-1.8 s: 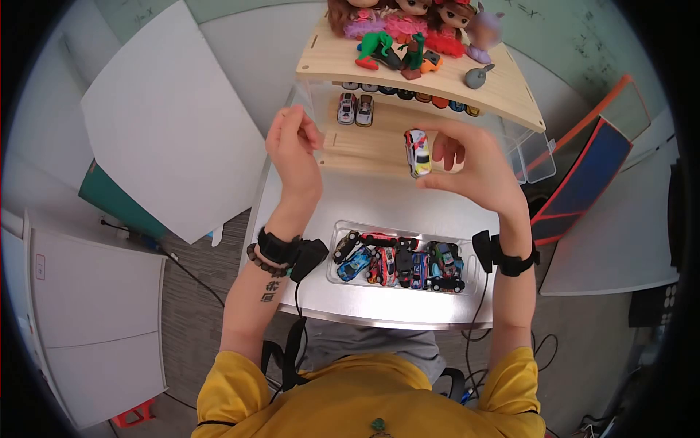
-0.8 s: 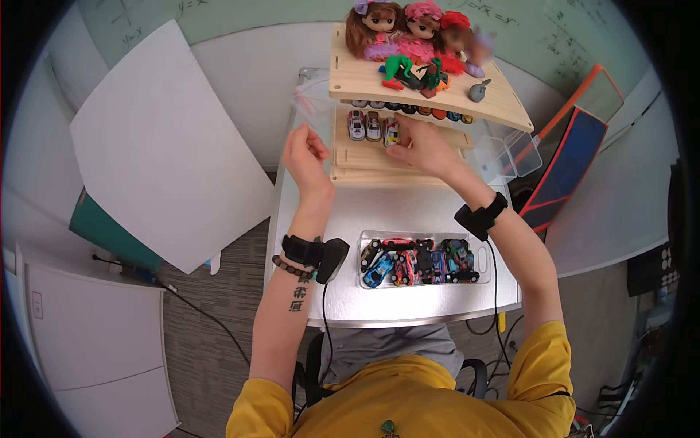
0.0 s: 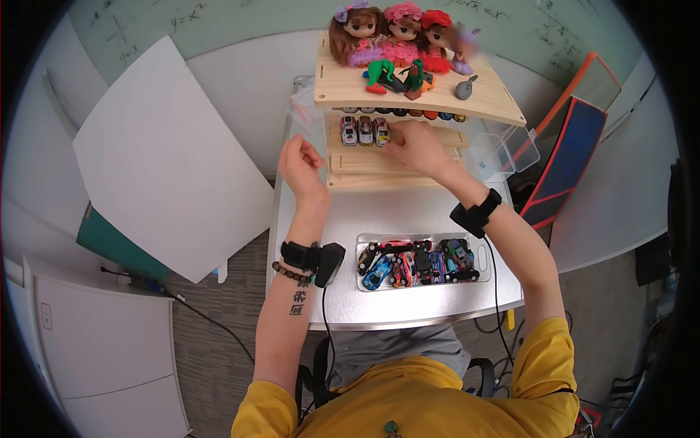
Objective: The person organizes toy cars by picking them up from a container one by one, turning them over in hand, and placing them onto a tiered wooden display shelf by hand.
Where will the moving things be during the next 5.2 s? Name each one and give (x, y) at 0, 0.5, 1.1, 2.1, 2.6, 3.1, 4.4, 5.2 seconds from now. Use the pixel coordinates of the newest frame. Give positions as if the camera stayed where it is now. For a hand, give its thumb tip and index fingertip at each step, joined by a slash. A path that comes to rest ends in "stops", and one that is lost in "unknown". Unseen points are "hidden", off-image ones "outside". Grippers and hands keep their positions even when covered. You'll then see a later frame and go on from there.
left hand: (297, 135)/(304, 147) (297, 136)/(304, 148) (296, 138)/(302, 148) (297, 138)/(304, 149) (296, 138)/(303, 149) (295, 138)/(301, 148) (307, 141)/(306, 157) (309, 145)/(305, 152)
right hand: (386, 149)/(397, 144) (393, 154)/(396, 141) (460, 328)/(489, 314) (495, 283)/(511, 277) (490, 304)/(504, 269) (488, 319)/(501, 275) (459, 261)/(466, 258) (460, 265)/(456, 253)

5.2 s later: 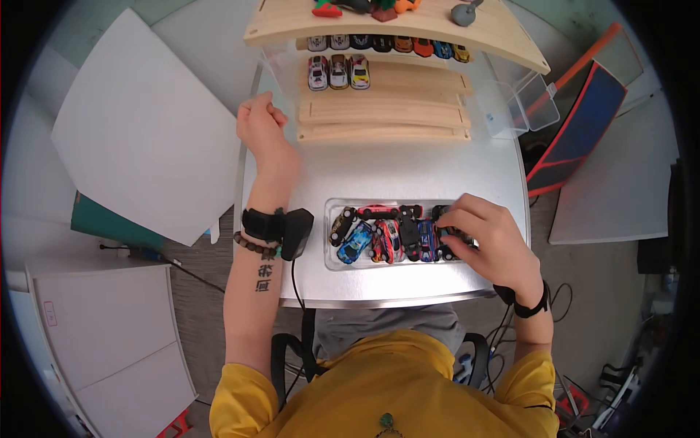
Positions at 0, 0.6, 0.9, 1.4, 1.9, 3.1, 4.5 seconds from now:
red, white and blue toy car: (392, 240) (390, 244) (390, 241) (452, 157) (451, 131) (437, 106) (436, 110)
left hand: (269, 95)/(265, 103) (266, 93)/(260, 101) (264, 93)/(259, 99) (229, 82)/(230, 95) (444, 139)/(438, 117) (441, 112)/(428, 99) (441, 118)/(433, 106)
right hand: (453, 239)/(448, 225) (407, 243)/(390, 235) (416, 248)/(402, 237) (471, 169)/(456, 136) (462, 145)/(448, 114) (442, 137)/(436, 73) (450, 133)/(453, 85)

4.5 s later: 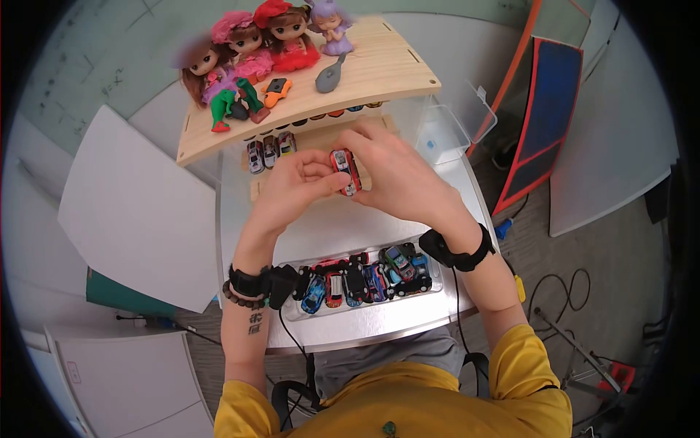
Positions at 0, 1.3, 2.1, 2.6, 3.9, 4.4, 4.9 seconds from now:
left hand: (345, 180)/(341, 169) (348, 186)/(340, 162) (349, 182)/(337, 162) (337, 160)/(339, 164) (325, 149)/(336, 161) (327, 150)/(328, 165) (348, 180)/(334, 139)

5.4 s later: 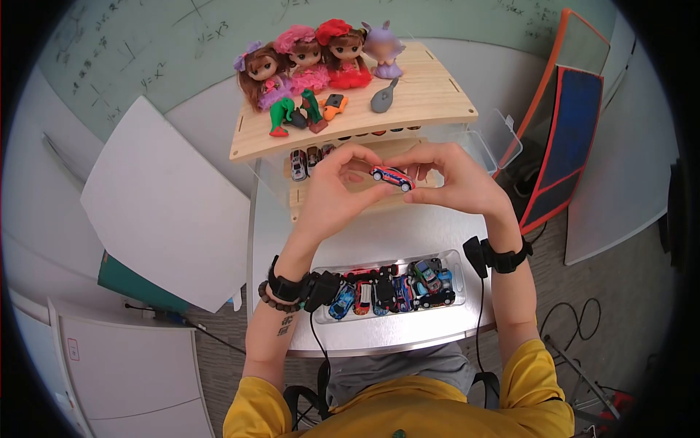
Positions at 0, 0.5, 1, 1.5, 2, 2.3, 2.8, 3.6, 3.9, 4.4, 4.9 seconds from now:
left hand: (389, 188)/(376, 163) (389, 188)/(377, 168) (387, 186)/(380, 166) (395, 183)/(387, 153) (385, 182)/(384, 162) stops
right hand: (409, 201)/(386, 163) (409, 197)/(388, 164) (402, 194)/(392, 165) (409, 182)/(403, 164) (403, 180)/(405, 161) (403, 177)/(404, 161) (406, 173)/(405, 159) unknown

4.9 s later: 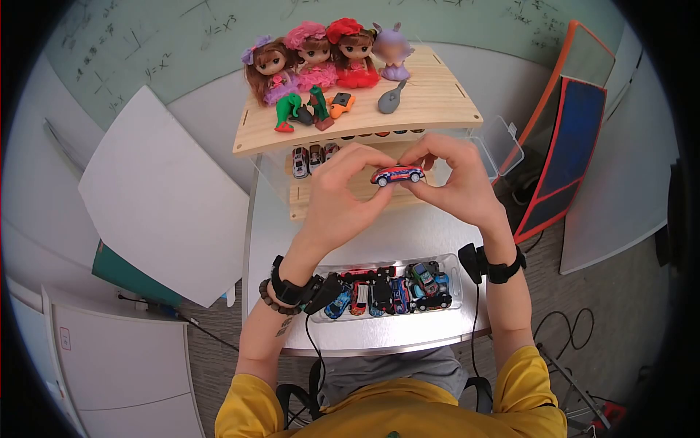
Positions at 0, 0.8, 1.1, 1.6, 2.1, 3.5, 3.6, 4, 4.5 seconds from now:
red, white and blue toy car: (398, 175) (391, 171) (398, 177) (399, 191) (403, 194) (394, 194) (393, 193) (392, 195) (394, 187)
left hand: (389, 184)/(390, 164) (385, 184)/(386, 162) (386, 185)/(392, 165) (395, 194)/(397, 165) (391, 213)/(395, 171) (402, 209)/(383, 172) (403, 206)/(384, 171) (388, 178)/(383, 169) (396, 200)/(387, 161)
right hand: (408, 181)/(407, 163) (400, 192)/(402, 156) (399, 202)/(394, 161) (406, 216)/(397, 162) (410, 218)/(399, 170) (401, 221)/(392, 170) (400, 223)/(392, 168) (396, 228)/(389, 167) (396, 223)/(392, 161)

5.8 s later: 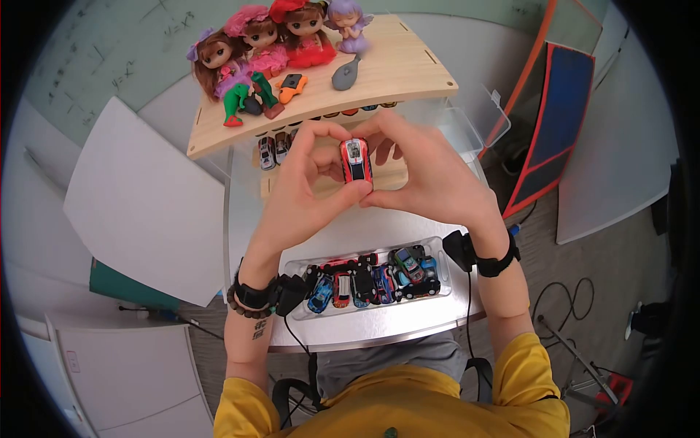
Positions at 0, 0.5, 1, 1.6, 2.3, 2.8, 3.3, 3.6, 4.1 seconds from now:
right hand: (369, 196)/(365, 140) (368, 195)/(368, 143) (366, 195)/(368, 144) (365, 192)/(367, 145) (367, 194)/(369, 146) (366, 192)/(356, 137) (365, 193)/(353, 132) (364, 194)/(357, 134) (366, 194)/(361, 139)

